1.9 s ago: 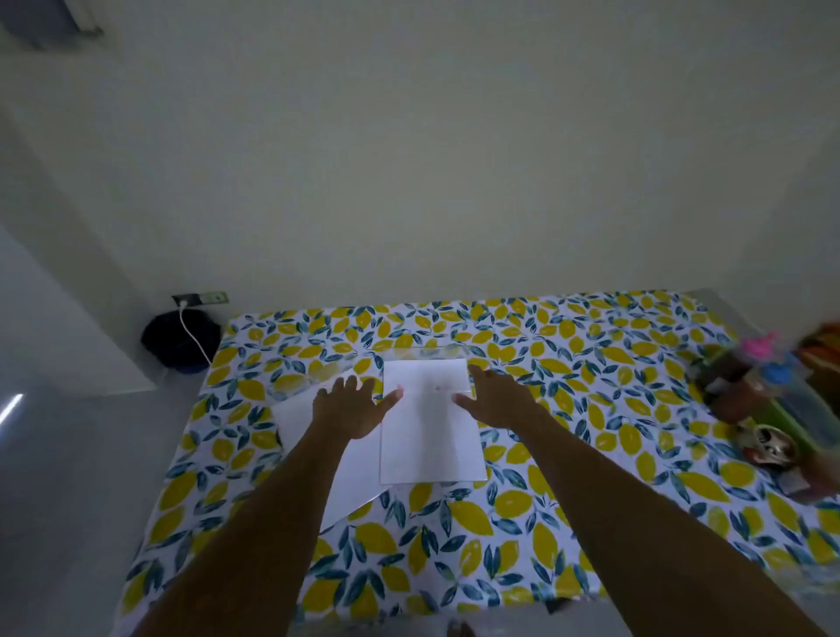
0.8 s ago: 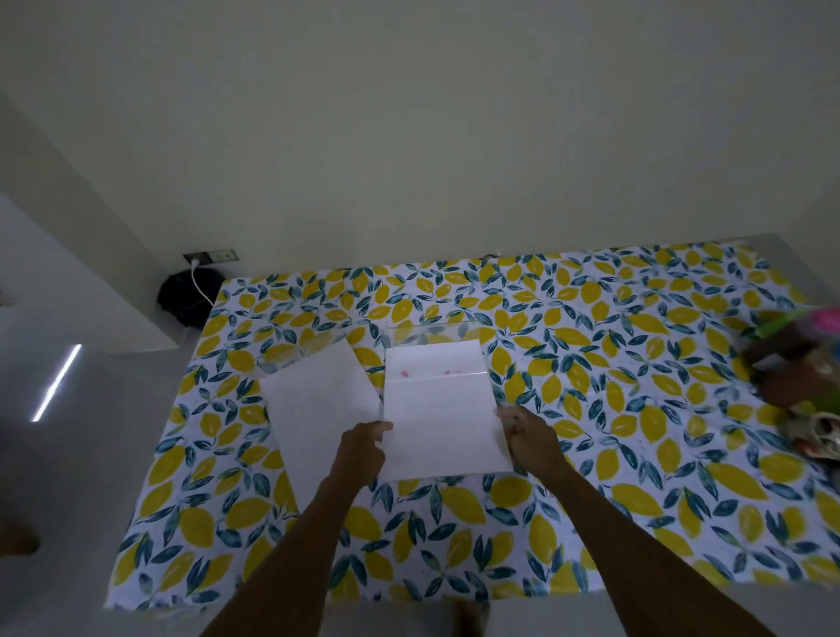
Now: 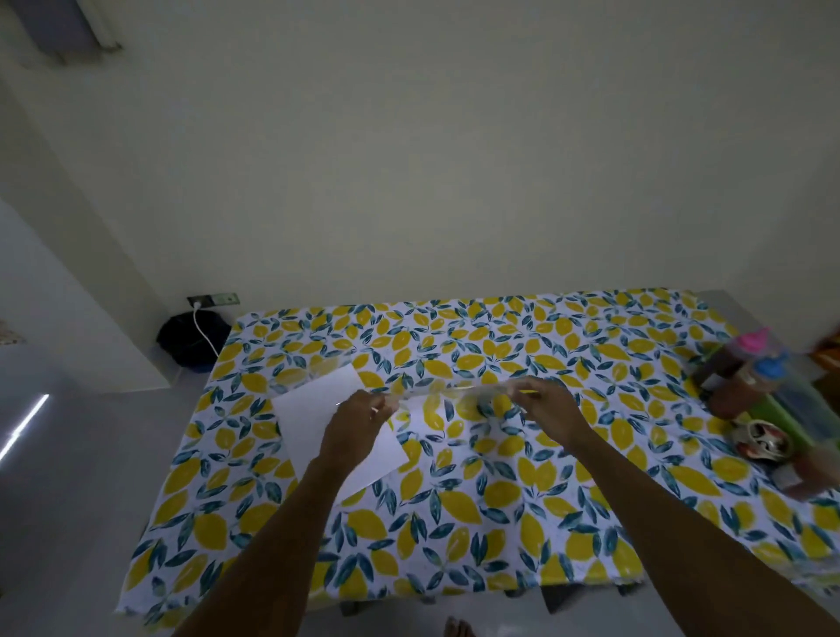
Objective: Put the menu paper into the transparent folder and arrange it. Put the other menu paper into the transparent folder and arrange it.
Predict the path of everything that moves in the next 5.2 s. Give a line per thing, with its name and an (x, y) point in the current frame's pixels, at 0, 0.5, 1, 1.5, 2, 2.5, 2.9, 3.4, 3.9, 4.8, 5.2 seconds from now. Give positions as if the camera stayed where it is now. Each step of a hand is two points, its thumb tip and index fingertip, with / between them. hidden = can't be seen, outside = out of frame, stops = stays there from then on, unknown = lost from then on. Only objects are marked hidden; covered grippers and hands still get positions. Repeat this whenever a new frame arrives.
Chinese food menu in clear stand: (454, 391) (435, 350) stops
Thai food menu in clear stand: (336, 431) (336, 431) (336, 431) (336, 431) (336, 431) (336, 431) (327, 443) (323, 472) (316, 403) (316, 365) (316, 365)
left hand: (394, 401)/(389, 404) (387, 344)/(380, 355) (389, 351)/(381, 360) (386, 368)/(375, 356) (311, 455)/(295, 443) (313, 461)/(294, 452) (260, 478)/(270, 459) (247, 505)/(258, 483) (246, 418)/(253, 417) (257, 356)/(254, 370) (257, 354)/(257, 365)
right hand: (507, 390)/(505, 392) (483, 336)/(485, 339) (481, 347)/(487, 352) (489, 361)/(490, 354) (399, 433)/(403, 423) (382, 448)/(388, 433) (385, 445)/(375, 437) (382, 485)/(380, 470) (368, 398)/(369, 403) (366, 336)/(371, 348) (367, 335)/(373, 347)

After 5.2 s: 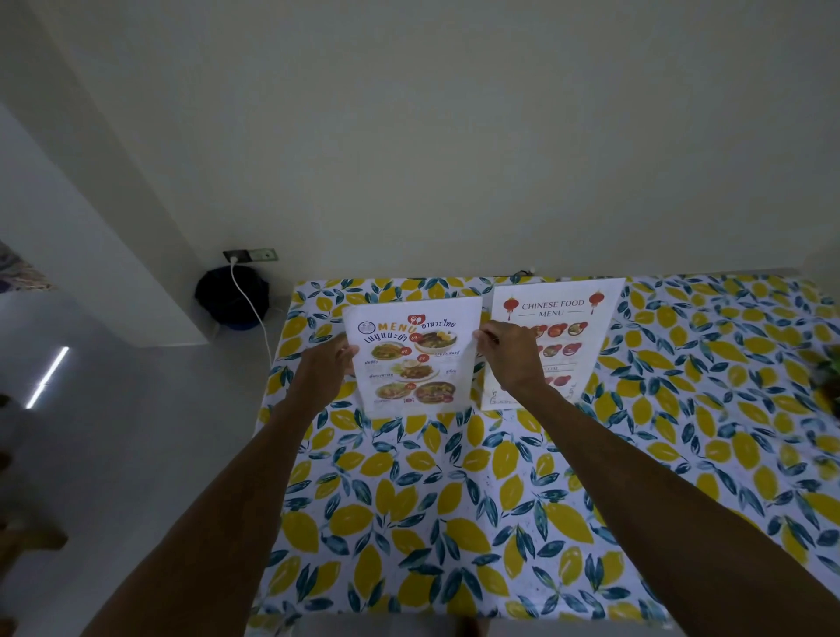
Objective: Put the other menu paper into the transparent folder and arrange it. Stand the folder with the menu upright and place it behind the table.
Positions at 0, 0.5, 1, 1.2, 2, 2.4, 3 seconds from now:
left hand: (353, 347)/(351, 359) (355, 344)/(349, 359) (356, 342)/(354, 358) (357, 347)/(352, 360) (408, 389)/(386, 358) (485, 402)/(468, 373) (519, 377)/(492, 356)
right hand: (480, 331)/(484, 344) (481, 328)/(482, 340) (482, 335)/(482, 352) (482, 336)/(480, 346) (497, 389)/(499, 360) (576, 406)/(577, 377) (600, 375)/(604, 359)

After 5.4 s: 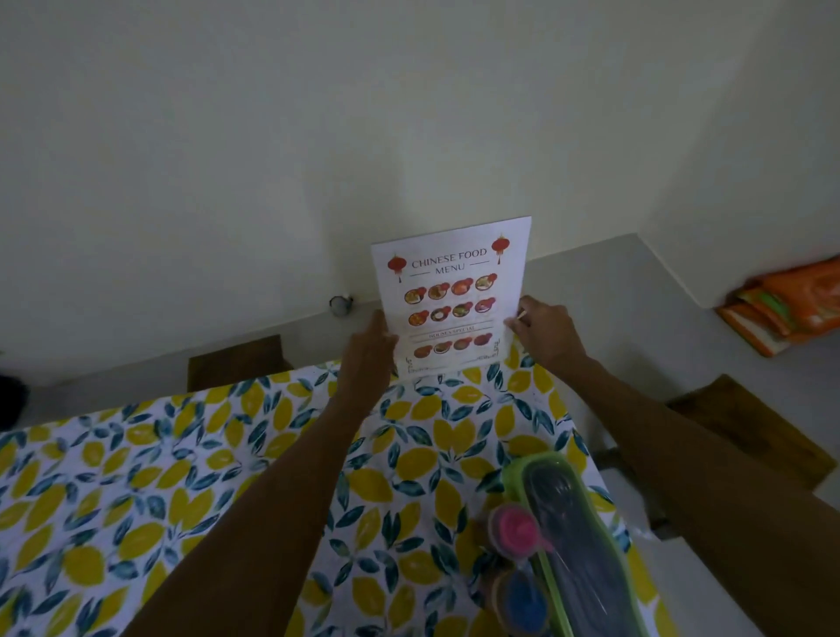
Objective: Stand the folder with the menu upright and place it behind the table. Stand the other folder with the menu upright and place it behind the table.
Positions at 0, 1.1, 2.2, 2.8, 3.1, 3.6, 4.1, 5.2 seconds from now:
Chinese food menu in clear stand: (450, 299) (466, 296) (469, 293) (469, 293) (469, 293) hidden hidden hidden
left hand: (396, 332)/(388, 312) (417, 329)/(408, 328) (273, 508)/(250, 456) outside outside outside outside outside
right hand: (508, 320)/(519, 319) (520, 315)/(529, 320) (347, 484)/(369, 422) outside outside outside outside outside

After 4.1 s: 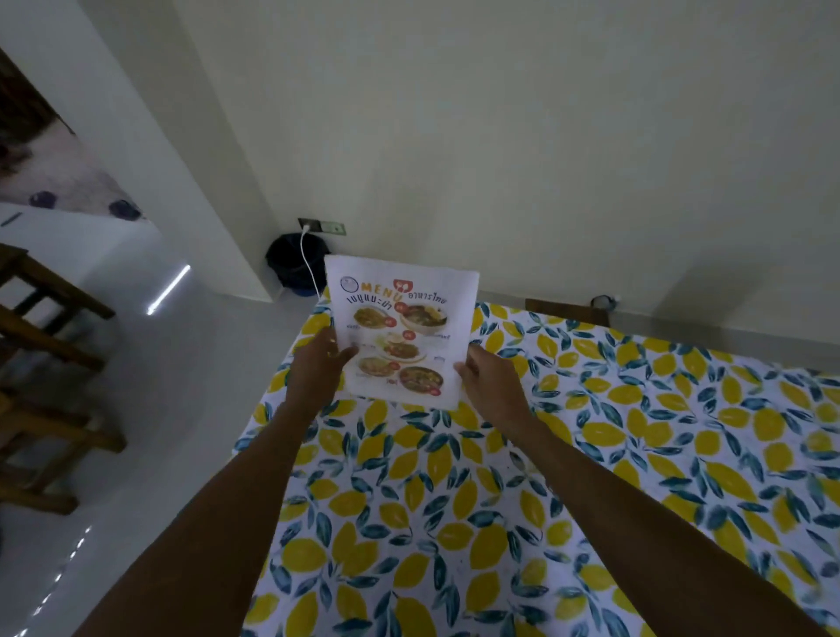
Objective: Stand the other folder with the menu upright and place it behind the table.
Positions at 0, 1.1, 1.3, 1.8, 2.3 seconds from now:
Thai food menu in clear stand: (400, 335) (361, 252) (362, 249) (364, 249) (358, 246)
left hand: (358, 347)/(342, 345) (315, 255)/(313, 264) (315, 257)/(317, 260) (318, 261)/(319, 260) (338, 267)/(326, 249)
right hand: (457, 363)/(468, 374) (402, 274)/(409, 283) (404, 273)/(410, 282) (412, 275)/(414, 285) (420, 281)/(434, 276)

